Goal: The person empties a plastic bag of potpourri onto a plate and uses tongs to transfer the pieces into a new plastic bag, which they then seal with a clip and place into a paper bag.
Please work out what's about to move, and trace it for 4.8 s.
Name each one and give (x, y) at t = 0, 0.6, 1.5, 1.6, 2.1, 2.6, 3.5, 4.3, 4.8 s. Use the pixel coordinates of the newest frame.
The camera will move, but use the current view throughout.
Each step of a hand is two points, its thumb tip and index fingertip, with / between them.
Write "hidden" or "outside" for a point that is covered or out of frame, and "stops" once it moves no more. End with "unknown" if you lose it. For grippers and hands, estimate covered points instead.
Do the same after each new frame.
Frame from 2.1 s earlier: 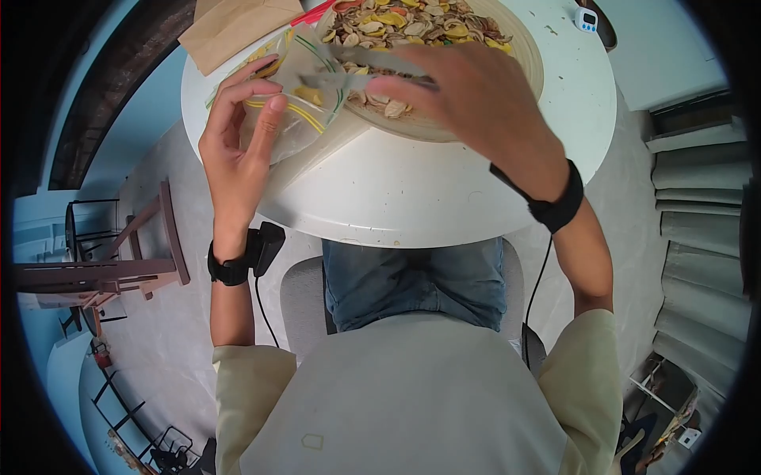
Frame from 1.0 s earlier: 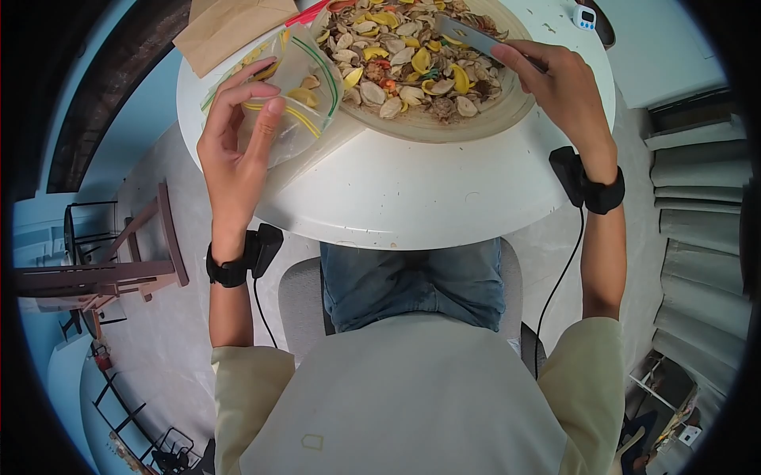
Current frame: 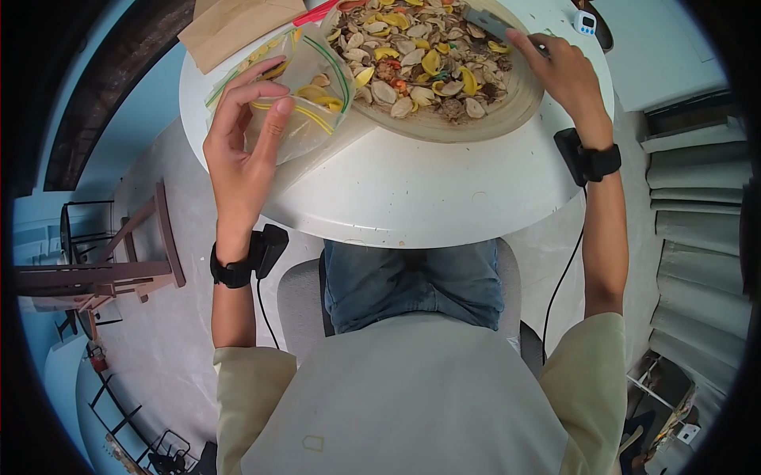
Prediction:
metal tongs: (504, 30) (494, 47) (447, 38) (467, 34) (459, 53) (427, 57) (454, 15) (400, 67) (419, 28)
right hand: (508, 38)/(526, 44) (503, 55)/(512, 55) (452, 62)/(473, 50) (467, 56)/(489, 47) (462, 66)/(481, 55) (439, 76)/(450, 67) (450, 20)/(460, 13) (404, 95)/(420, 45) (439, 46)/(460, 29)

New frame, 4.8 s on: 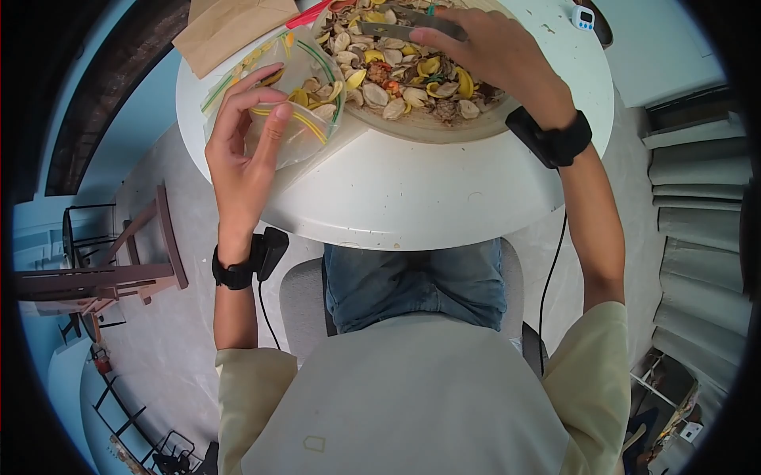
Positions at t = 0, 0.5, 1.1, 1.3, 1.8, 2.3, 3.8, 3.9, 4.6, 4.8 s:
metal tongs: (413, 26) (438, 30) (380, 85) (433, 35) (430, 61) (428, 47) (479, 83) (479, 78) (471, 81) (469, 81)
right hand: (433, 44)/(454, 26) (442, 47)/(443, 32) (395, 108)/(421, 83) (433, 65)/(453, 32) (434, 78)/(455, 48) (434, 72)/(452, 45) (488, 105)/(499, 81) (489, 101)/(500, 77) (479, 107)/(497, 73) (479, 103)/(493, 79)

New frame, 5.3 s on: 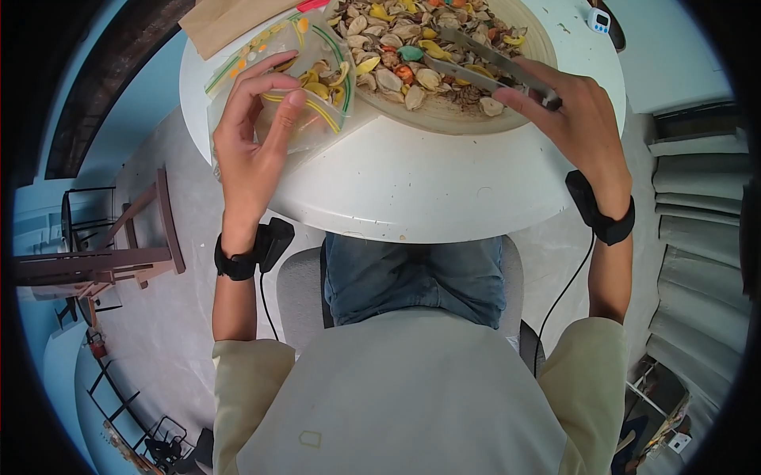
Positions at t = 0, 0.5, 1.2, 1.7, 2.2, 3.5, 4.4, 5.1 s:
metal tongs: (495, 71) (485, 63) (516, 65) (510, 104) (497, 77) (529, 99) (421, 50) (528, 54)
right hand: (503, 91)/(517, 70) (495, 83)/(505, 67) (523, 95)/(535, 69) (516, 123)/(531, 102) (508, 99)/(517, 80) (533, 119)/(555, 104) (433, 75)/(449, 54) (532, 73)/(548, 66)

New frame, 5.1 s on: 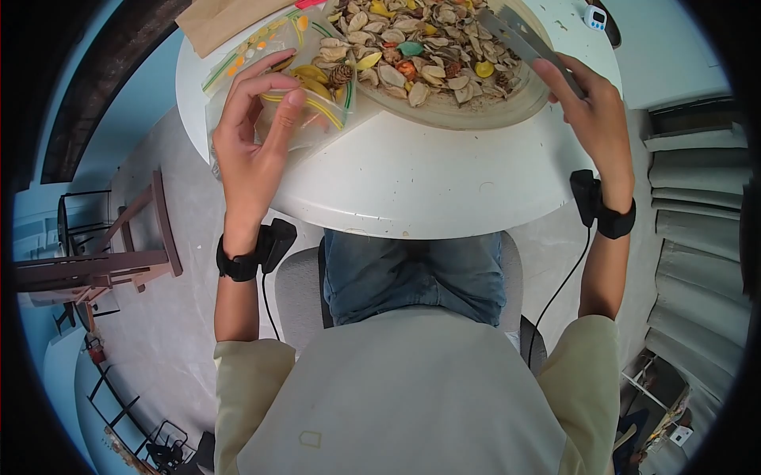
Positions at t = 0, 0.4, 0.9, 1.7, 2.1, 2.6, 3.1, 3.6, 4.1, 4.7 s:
clear zip plastic bag: (288, 83) (290, 86) (289, 86) (287, 86) (290, 86) (295, 84) (303, 79) (230, 83) (258, 93) (264, 95)
metal tongs: (530, 50) (538, 71) (543, 69) (505, 30) (539, 71) (471, 48) (473, 60) (514, 112) (519, 111) (552, 119)
right hand: (536, 69)/(549, 62) (544, 82)/(560, 82) (547, 82)/(560, 76) (523, 53)/(521, 36) (541, 80)/(551, 77) (490, 68)/(488, 57) (483, 90)/(489, 68) (531, 148)/(520, 126) (531, 144)/(511, 125) (562, 130)/(537, 115)

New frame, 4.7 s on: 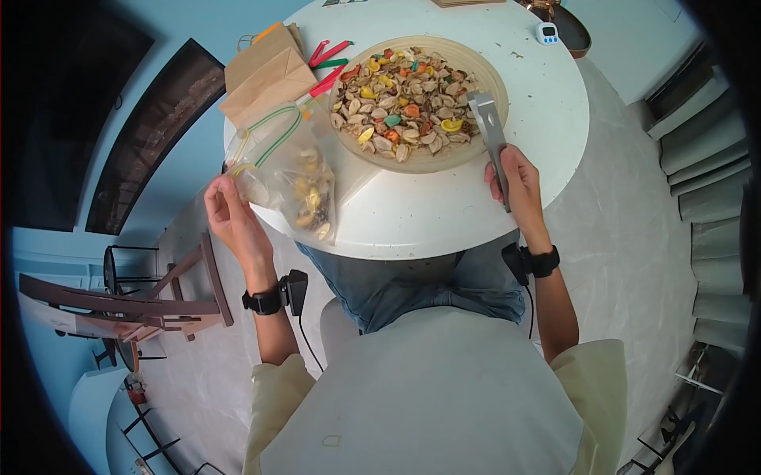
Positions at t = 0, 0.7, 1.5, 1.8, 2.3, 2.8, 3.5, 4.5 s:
clear zip plastic bag: (291, 169) (280, 143) (268, 138) (282, 148) (275, 154) (271, 139) (274, 136) (274, 157)
metal tongs: (492, 142) (535, 106) (524, 99) stops
left hand: (224, 183)/(225, 175) (224, 155)/(220, 154) (228, 158)/(229, 167) (247, 160)/(242, 160) (226, 159)/(229, 150) (218, 169)/(223, 159) (208, 181)/(215, 170) (214, 191)/(225, 183)
right hand: (503, 148)/(489, 142) (531, 114)/(551, 108) (293, 160)/(300, 122) (283, 144)/(300, 136) (287, 126)/(298, 123) (288, 102)/(291, 92) (311, 80)/(302, 67) (316, 69)/(314, 60)

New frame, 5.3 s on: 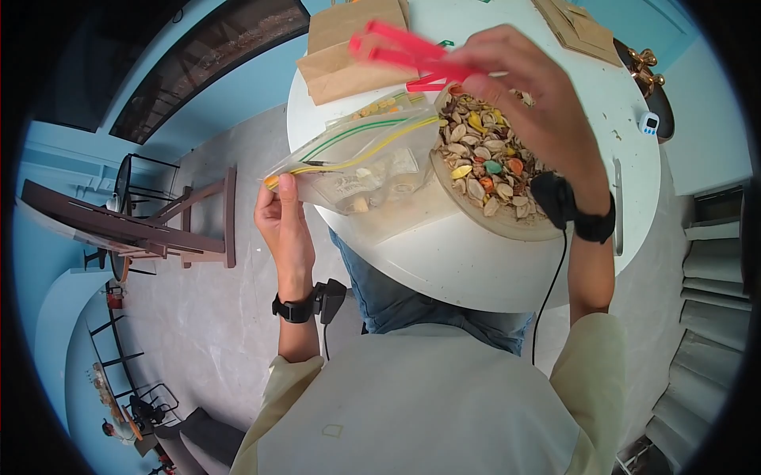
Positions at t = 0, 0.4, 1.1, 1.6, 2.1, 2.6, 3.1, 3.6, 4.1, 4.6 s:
clear zip plastic bag: (363, 164) (367, 169) (368, 166) (371, 164) (376, 166) (395, 171) (400, 174) (400, 178) stops
red sealing clip: (410, 52) (399, 136) (400, 135) (389, 138) (393, 136) (394, 140) (401, 147) stops
left hand: (283, 181)/(294, 167) (286, 176)/(297, 163) (278, 180)/(291, 163) (279, 181)/(291, 163) (280, 177)/(276, 161) (370, 168)/(357, 134) (385, 169)/(366, 142) (381, 171)/(365, 144) (378, 168)/(366, 150) (376, 167)/(367, 151)
right hand: (475, 73)/(456, 51) (443, 135)/(434, 124) (426, 125)/(426, 101) (417, 137)/(429, 115) (418, 130)/(426, 95) (420, 136)/(430, 104) (420, 151)/(414, 121) (419, 151)/(416, 128) (421, 152)/(415, 133) (424, 152)/(415, 139)

